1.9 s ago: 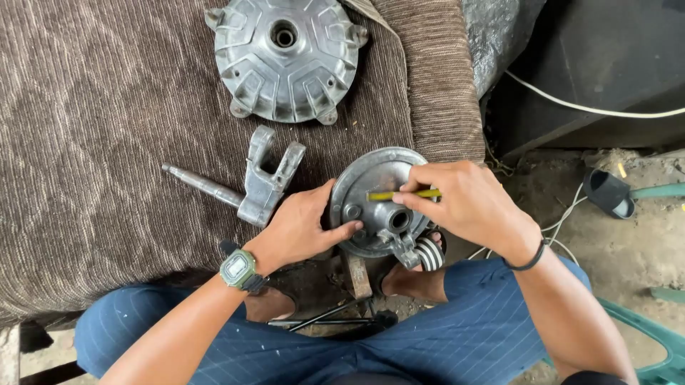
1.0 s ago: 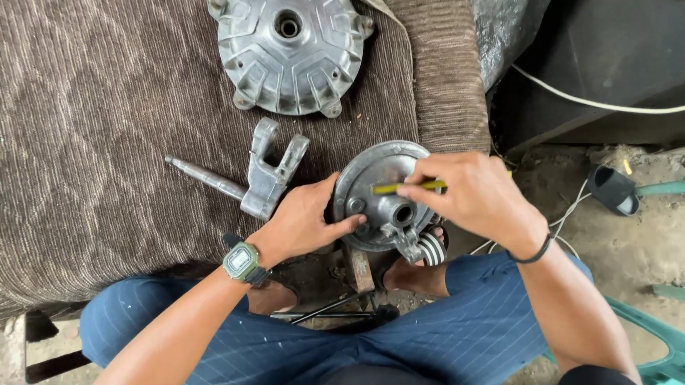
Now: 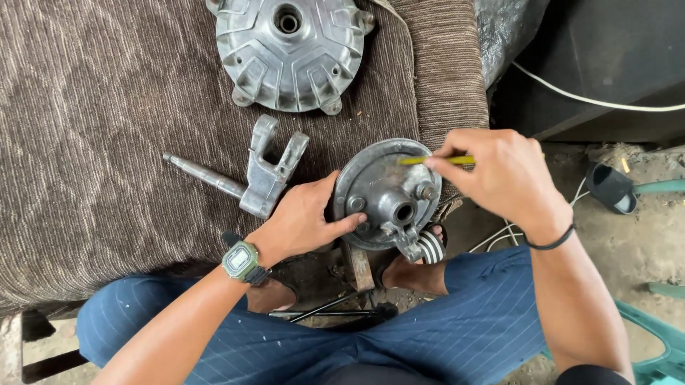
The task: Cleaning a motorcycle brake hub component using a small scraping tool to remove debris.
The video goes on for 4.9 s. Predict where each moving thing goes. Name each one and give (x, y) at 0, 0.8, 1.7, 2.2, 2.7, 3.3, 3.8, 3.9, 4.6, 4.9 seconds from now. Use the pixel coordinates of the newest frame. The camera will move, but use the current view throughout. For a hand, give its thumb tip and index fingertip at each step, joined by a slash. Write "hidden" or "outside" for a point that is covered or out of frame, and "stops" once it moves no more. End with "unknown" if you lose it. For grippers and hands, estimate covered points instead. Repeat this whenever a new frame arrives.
small yellow-handled wire brush: (460, 160) (429, 157) (437, 146) (432, 149) (418, 170) (427, 158) (423, 169) (445, 149) (430, 162) (429, 163)
right hand: (431, 165)/(444, 159) (391, 177)/(406, 168) (393, 160)/(418, 154) (383, 166)/(414, 158) (375, 191)/(405, 182) (378, 177)/(407, 172) (380, 195)/(408, 177) (399, 167)/(430, 161) (390, 181)/(412, 176) (386, 185)/(410, 172)

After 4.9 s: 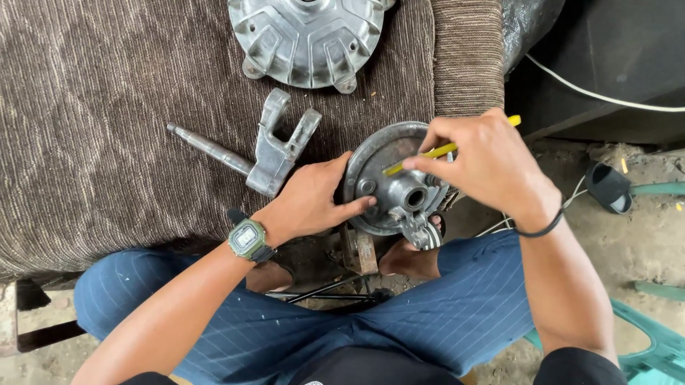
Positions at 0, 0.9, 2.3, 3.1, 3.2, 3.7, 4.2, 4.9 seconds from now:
small yellow-handled wire brush: (449, 148) (464, 139) (422, 161) (422, 161) (418, 159) (465, 137) (451, 143) (459, 144)
left hand: (374, 204)/(367, 160) (374, 204)/(366, 160) (384, 198)/(382, 156) (379, 186)/(375, 169) (379, 184)/(374, 169) (378, 195)/(368, 140) stops
right hand: (403, 168)/(428, 156) (416, 155)/(443, 152) (381, 181)/(414, 168) (404, 172)/(431, 157) (402, 169)/(432, 155) (447, 146)/(477, 140) (433, 152)/(461, 146) (442, 153)/(470, 144)

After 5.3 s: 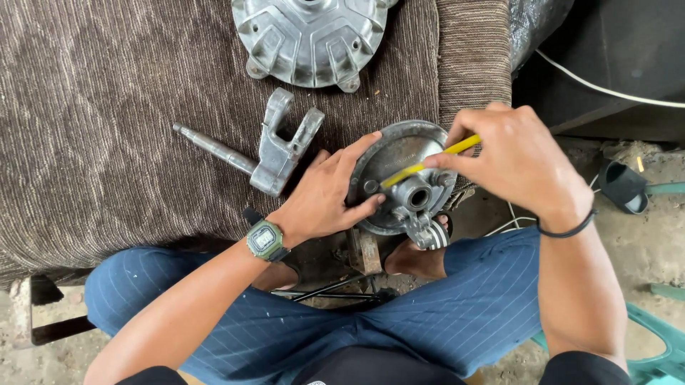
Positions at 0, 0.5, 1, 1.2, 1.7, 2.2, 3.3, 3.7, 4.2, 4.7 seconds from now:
small yellow-handled wire brush: (443, 156) (460, 145) (466, 140) (442, 158) (440, 160) (434, 163) (450, 151) (439, 161) stops
right hand: (426, 167)/(454, 148) (445, 154)/(475, 141) (449, 150)/(481, 140) (428, 168)/(456, 155) (424, 169)/(454, 157) (418, 175)/(445, 155) (436, 161)/(466, 148) (424, 173)/(449, 155) (429, 169)/(454, 151) (425, 170)/(451, 158)

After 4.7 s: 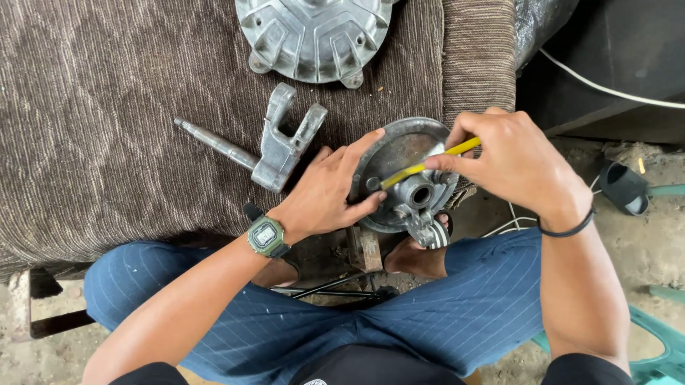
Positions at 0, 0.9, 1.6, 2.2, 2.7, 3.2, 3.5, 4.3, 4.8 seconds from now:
small yellow-handled wire brush: (443, 156) (430, 164) (442, 155) (433, 162) (428, 165) (427, 165) (445, 152) (439, 157) (431, 161)
right hand: (428, 167)/(454, 155) (413, 177)/(440, 162) (428, 165)/(452, 155) (417, 175)/(444, 162) (411, 176)/(438, 163) (409, 177)/(438, 162) (431, 158)/(456, 154) (425, 165)/(449, 154) (415, 172)/(442, 162)

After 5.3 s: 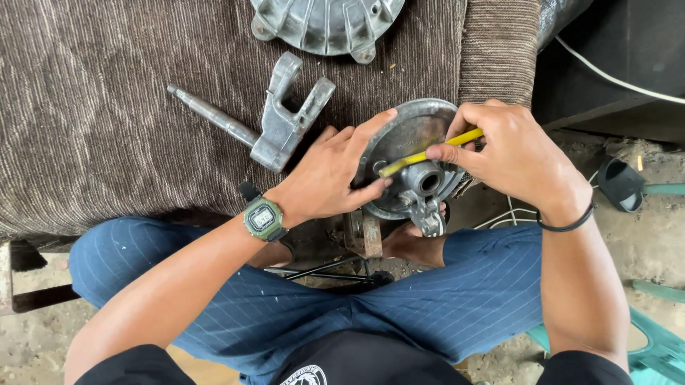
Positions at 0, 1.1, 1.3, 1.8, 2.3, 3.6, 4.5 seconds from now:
small yellow-handled wire brush: (443, 147) (439, 152) (468, 127) (457, 135) (446, 141) (435, 148) (433, 149)
right hand: (428, 155)/(456, 149) (425, 165)/(450, 151) (453, 136)/(485, 129) (444, 146)/(473, 134) (433, 147)/(456, 141) (422, 156)/(453, 149) (422, 155)/(453, 147)

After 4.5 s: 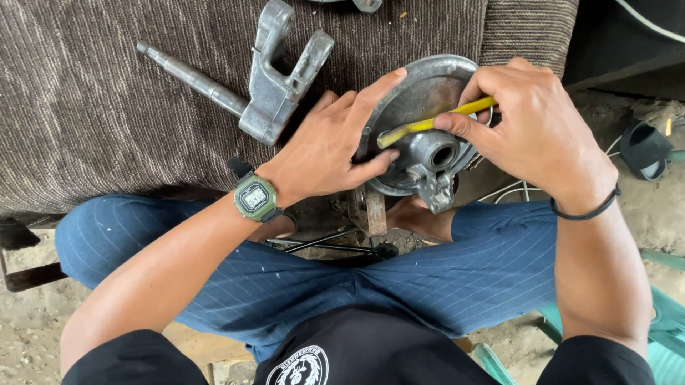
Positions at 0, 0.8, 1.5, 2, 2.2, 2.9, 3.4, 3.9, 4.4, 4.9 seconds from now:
small yellow-handled wire brush: (449, 117) (448, 116) (448, 118) (448, 117) (449, 118) (493, 94) (496, 94) (460, 117) (454, 116) (473, 100)
right hand: (436, 123)/(473, 113) (435, 124)/(471, 111) (437, 123)/(472, 110) (435, 123)/(472, 109) (436, 123)/(471, 111) (474, 105)/(513, 92) (474, 105)/(516, 93) (445, 130)/(483, 112) (439, 127)/(482, 116) (455, 110)/(497, 98)

